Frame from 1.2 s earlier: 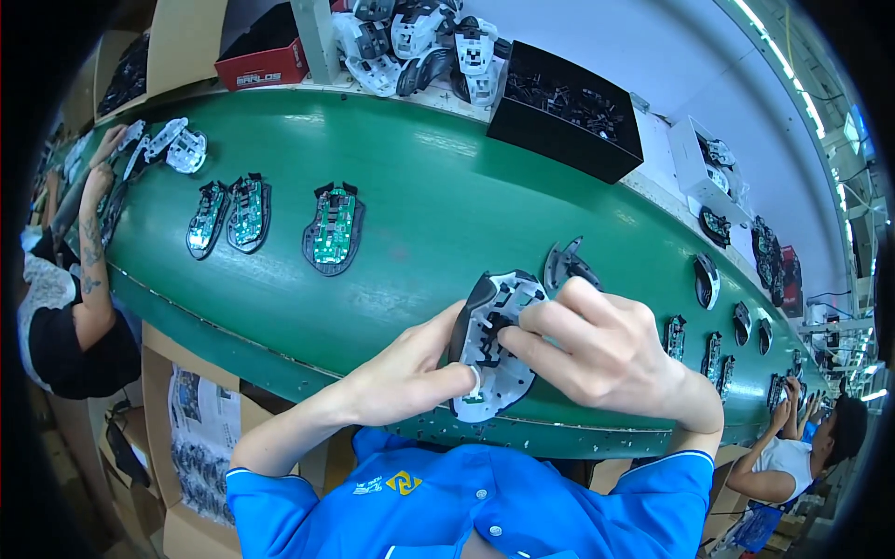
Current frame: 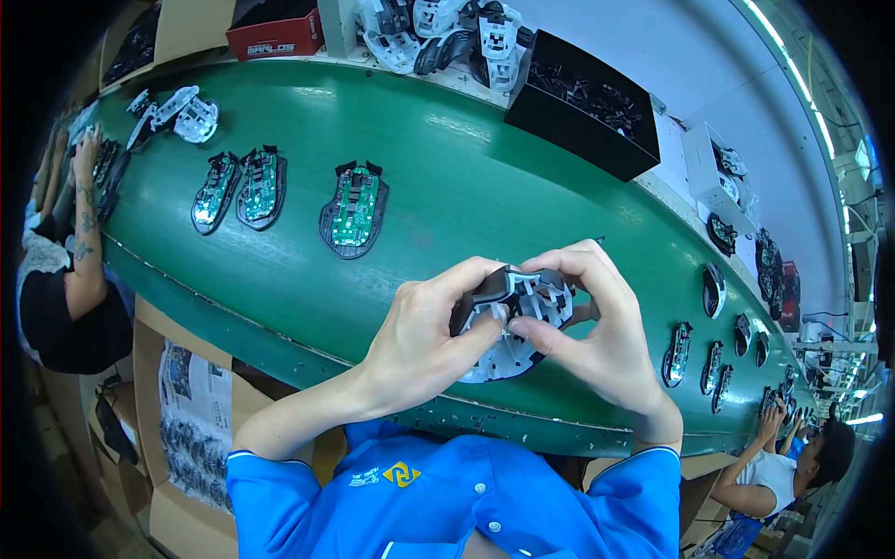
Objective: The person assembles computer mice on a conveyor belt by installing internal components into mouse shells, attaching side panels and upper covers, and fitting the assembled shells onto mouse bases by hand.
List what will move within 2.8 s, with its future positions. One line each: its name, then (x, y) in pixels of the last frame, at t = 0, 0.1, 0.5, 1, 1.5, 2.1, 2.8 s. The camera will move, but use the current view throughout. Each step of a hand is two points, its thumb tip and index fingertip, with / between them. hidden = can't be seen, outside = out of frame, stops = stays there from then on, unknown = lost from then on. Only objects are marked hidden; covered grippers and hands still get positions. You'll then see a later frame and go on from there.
black and white mouse top shell: (512, 321) (512, 319) (495, 310) (513, 333) (521, 340) (671, 242) (665, 243)
left hand: (496, 314)/(508, 277) (496, 314)/(508, 274) (482, 302)/(497, 261) (484, 336)/(501, 276) (485, 346)/(496, 280) (441, 308)/(449, 245) (430, 60)/(388, 35)
right hand: (522, 324)/(528, 262) (518, 326)/(523, 262) (511, 343)/(554, 231) (514, 336)/(559, 252) (502, 341)/(558, 283) (675, 262)/(688, 230) (536, 277)/(515, 245)

